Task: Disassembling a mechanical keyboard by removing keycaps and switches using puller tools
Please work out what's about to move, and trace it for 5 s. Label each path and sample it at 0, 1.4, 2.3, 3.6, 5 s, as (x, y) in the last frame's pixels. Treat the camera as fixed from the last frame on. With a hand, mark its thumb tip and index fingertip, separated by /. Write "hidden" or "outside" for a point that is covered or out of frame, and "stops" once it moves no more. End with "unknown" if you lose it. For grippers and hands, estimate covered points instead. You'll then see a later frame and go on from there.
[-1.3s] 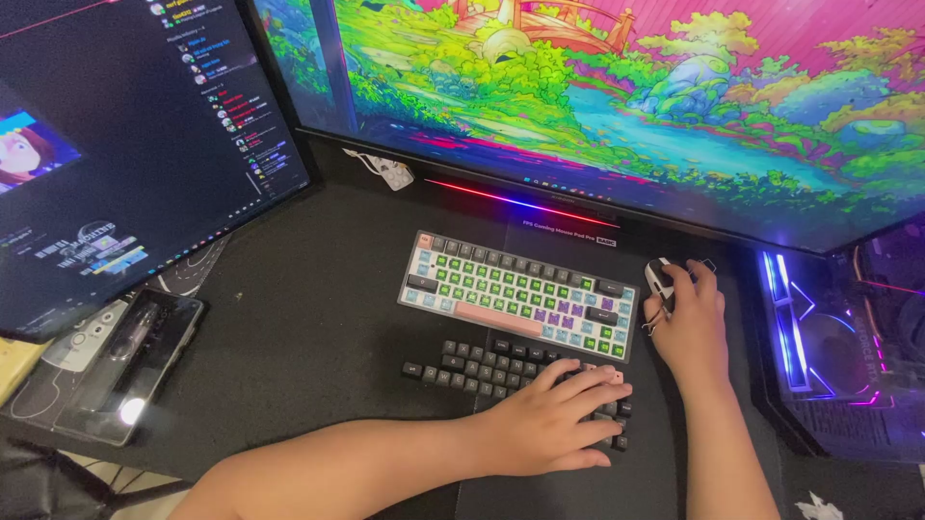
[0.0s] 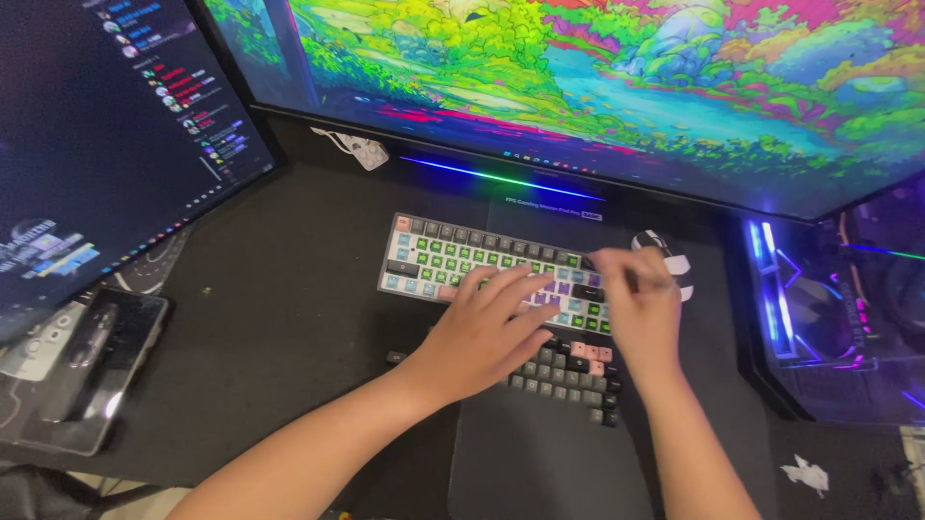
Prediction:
wire keycap puller with black handle: (633, 277) (624, 334) (678, 317) (614, 277) (604, 351)
dark grey keycap: (561, 256) (554, 337) hidden hidden hidden
dark grey keycap: (548, 253) (548, 253) (548, 253) (548, 253) (541, 352)
left hand: (548, 333)/(557, 308) (557, 348)/(566, 316) (586, 432)/(588, 413) (525, 353)/(522, 337) (540, 364)/(549, 332)
right hand: (604, 253)/(601, 265) (576, 326)/(561, 337) (635, 298)/(608, 294) (585, 268)/(578, 261) (566, 333)/(543, 334)

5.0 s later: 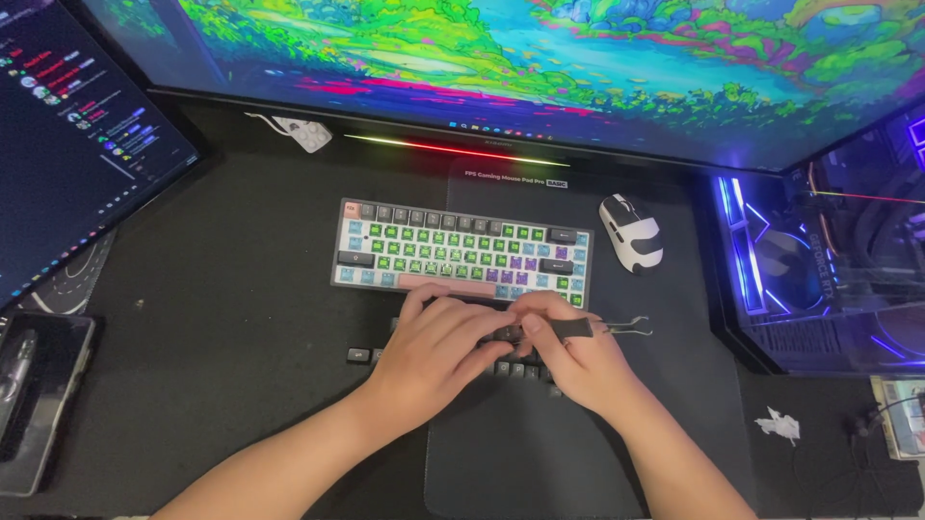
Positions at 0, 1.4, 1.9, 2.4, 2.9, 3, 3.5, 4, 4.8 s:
wire keycap puller with black handle: (572, 328) (596, 292) (557, 268) (516, 210) (580, 224) (558, 273) (568, 329) (572, 308) (579, 306)
dark grey keycap: (494, 227) (494, 227) (494, 227) (503, 233) (511, 239) (498, 292) (510, 325) (511, 330) hidden
left hand: (505, 349)/(512, 316) (535, 404)/(516, 389) (500, 354)/(491, 331) (482, 319)/(483, 301) (477, 313)/(485, 279) (490, 324)/(491, 279) (498, 343)/(508, 312) (508, 346)/(511, 321) (525, 385)/(536, 360)
right hand: (531, 314)/(509, 315) (557, 275)/(543, 279) (524, 255)/(518, 243) (492, 208)/(498, 226) (541, 215)/(521, 239) (520, 266)/(507, 293) (524, 314)/(499, 307) (528, 307)/(516, 313) (532, 304)/(519, 313)

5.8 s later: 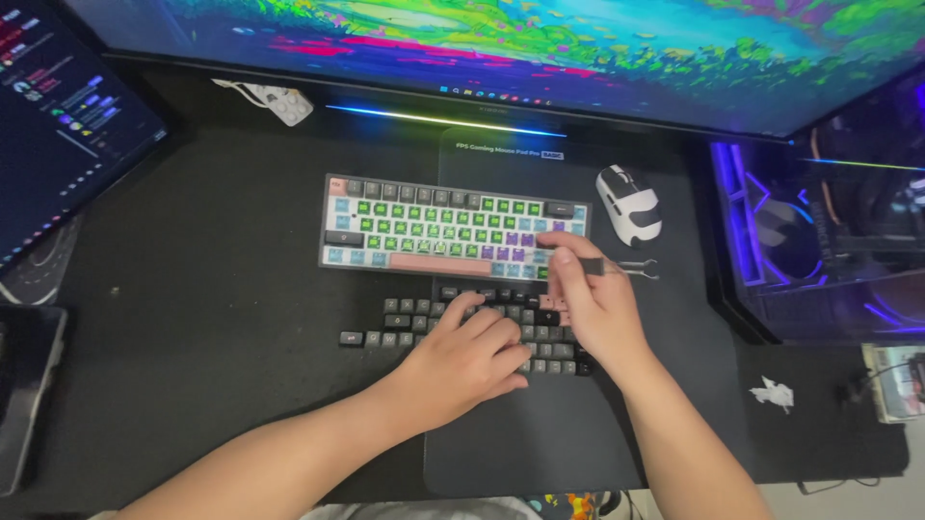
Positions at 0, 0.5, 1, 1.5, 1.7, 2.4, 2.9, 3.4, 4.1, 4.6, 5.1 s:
wire keycap puller with black handle: (591, 266) (513, 201) (529, 171) (570, 311) (572, 299) (595, 273) (590, 273) (593, 263) (477, 195) (522, 246) (568, 305)
dark grey keycap: (474, 201) (474, 201) (481, 187) (506, 311) (506, 313) hidden hidden hidden hidden hidden hidden
dark grey keycap: (458, 198) (458, 198) (458, 198) (458, 198) (458, 198) (458, 198) (458, 198) (458, 198) (455, 200) (459, 261) (494, 306)
left hand: (532, 378)/(510, 357) (498, 356)/(494, 341) (474, 295)/(475, 269) (497, 330)/(504, 298) (501, 329)/(506, 305) (495, 379)/(497, 357) (504, 378)/(497, 354) (506, 361)/(492, 332) (425, 261)/(425, 240) (450, 282)/(460, 241) (490, 322)/(498, 286)
right hand: (564, 253)/(537, 246) (486, 191)/(486, 196) (499, 163)/(489, 187) (524, 296)/(501, 294) (520, 294)/(507, 289) (549, 264)/(540, 271) (553, 257)/(536, 266) (570, 245)/(539, 253) (454, 189)/(455, 199) (477, 231)/(464, 269) (527, 291)/(500, 287)

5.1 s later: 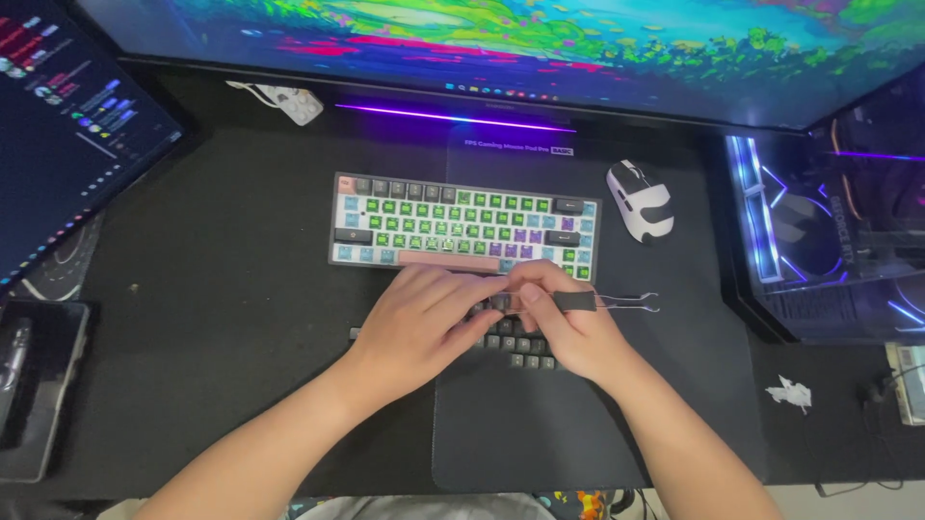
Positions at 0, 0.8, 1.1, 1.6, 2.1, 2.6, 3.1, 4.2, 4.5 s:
wire keycap puller with black handle: (574, 300) (607, 277) (605, 273) (599, 270) (595, 265) (532, 244) (478, 189) (559, 303) (565, 296)
dark grey keycap: (449, 194) (449, 194) (449, 194) (449, 194) (449, 194) (449, 194) (447, 195) (493, 301) (501, 310)
left hand: (494, 317)/(502, 282) (503, 341)/(504, 327) (489, 371)/(493, 356) (489, 369)/(491, 351) (489, 369)/(494, 349) (451, 268)/(428, 241) (393, 212)/(354, 172) (485, 312)/(492, 285) (494, 321)/(495, 299)
right hand: (533, 287)/(506, 283) (558, 257)/(538, 261) (556, 253)/(542, 261) (566, 242)/(537, 252) (567, 233)/(536, 246) (490, 224)/(478, 221) (457, 164)/(450, 189) (513, 284)/(491, 283) (525, 281)/(500, 267)

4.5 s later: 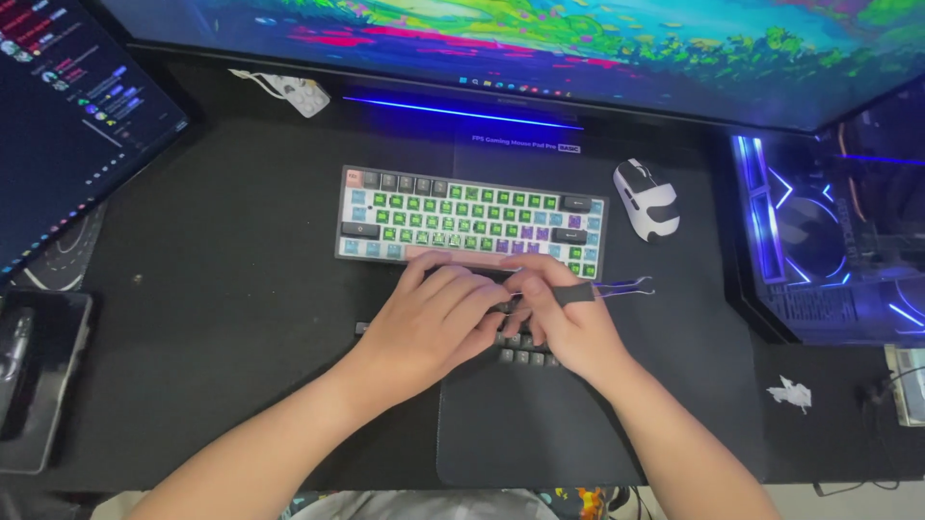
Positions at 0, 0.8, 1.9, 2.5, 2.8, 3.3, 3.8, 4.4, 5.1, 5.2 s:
wire keycap puller with black handle: (572, 293) (572, 283) (588, 277) (600, 273) (593, 262) (477, 192) (446, 161) (541, 276) (565, 304) (565, 301)
dark grey keycap: (439, 188) (439, 188) (439, 188) (439, 188) (439, 188) (439, 188) (434, 188) (459, 241) (492, 310) (491, 310)
left hand: (502, 317)/(505, 295) (508, 324)/(507, 297) (471, 354)/(481, 343) (497, 373)/(496, 340) (497, 376)/(493, 339) (446, 294)/(434, 290) (400, 241)/(396, 235) (477, 304)/(489, 277) (490, 324)/(500, 301) (487, 325)/(497, 299)
right hand: (533, 278)/(508, 264) (532, 269)/(508, 275) (545, 259)/(523, 270) (580, 246)/(534, 255) (563, 239)/(533, 255) (442, 197)/(438, 190) (423, 166)/(440, 186) (497, 255)/(481, 290) (519, 296)/(505, 286) (518, 292)/(504, 288)

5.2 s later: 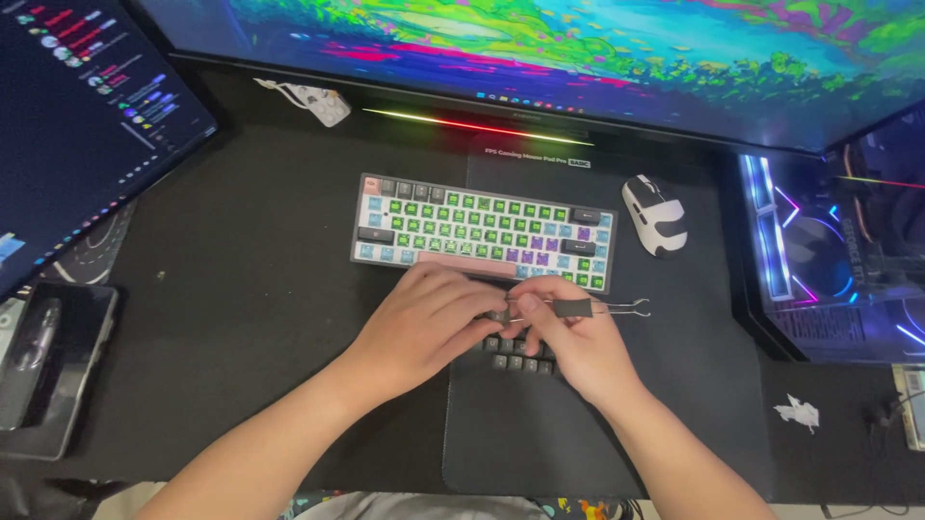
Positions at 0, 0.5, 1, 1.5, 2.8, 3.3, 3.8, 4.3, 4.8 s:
wire keycap puller with black handle: (572, 308) (609, 288) (590, 299) (586, 272) (473, 162) (552, 302) (565, 301) (583, 290) (576, 293)
dark grey keycap: (438, 194) (438, 194) (438, 194) (438, 194) (432, 193) (483, 303) (499, 313) hidden hidden
left hand: (496, 328)/(507, 303) (474, 376)/(484, 354) (475, 374)/(491, 344) (481, 387)/(489, 326) (409, 259)/(397, 199) (476, 315)/(485, 283) (492, 321)/(495, 300) (460, 373)/(455, 368) (456, 372)/(458, 360)
right hand: (527, 297)/(513, 294) (568, 255)/(550, 258) (558, 269)/(538, 269) (563, 241)/(544, 233) (450, 158)/(439, 190) (501, 284)/(483, 282) (520, 298)/(511, 291) (539, 278)/(530, 277) (544, 273)/(521, 278)

